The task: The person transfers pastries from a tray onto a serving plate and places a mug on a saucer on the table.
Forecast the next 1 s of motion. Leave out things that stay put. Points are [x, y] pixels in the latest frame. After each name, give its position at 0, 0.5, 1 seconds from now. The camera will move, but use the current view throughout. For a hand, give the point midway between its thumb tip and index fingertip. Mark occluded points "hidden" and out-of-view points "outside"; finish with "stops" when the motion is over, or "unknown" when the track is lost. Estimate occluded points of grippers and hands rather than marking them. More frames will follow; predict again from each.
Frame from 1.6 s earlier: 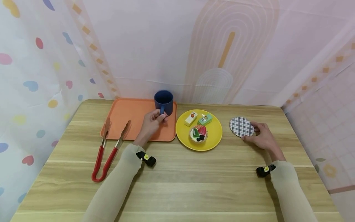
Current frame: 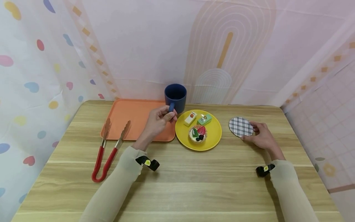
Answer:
dark blue mug: [175, 98] [186, 98] [195, 98]
left hand: [168, 113] [177, 113] [186, 114]

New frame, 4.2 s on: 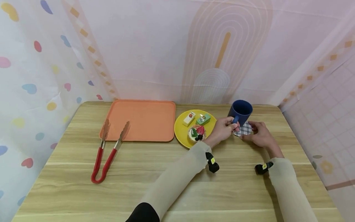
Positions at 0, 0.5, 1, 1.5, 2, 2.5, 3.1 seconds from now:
left hand: [229, 124] [232, 127] [233, 129] [232, 126] [232, 123] [231, 119] [225, 114]

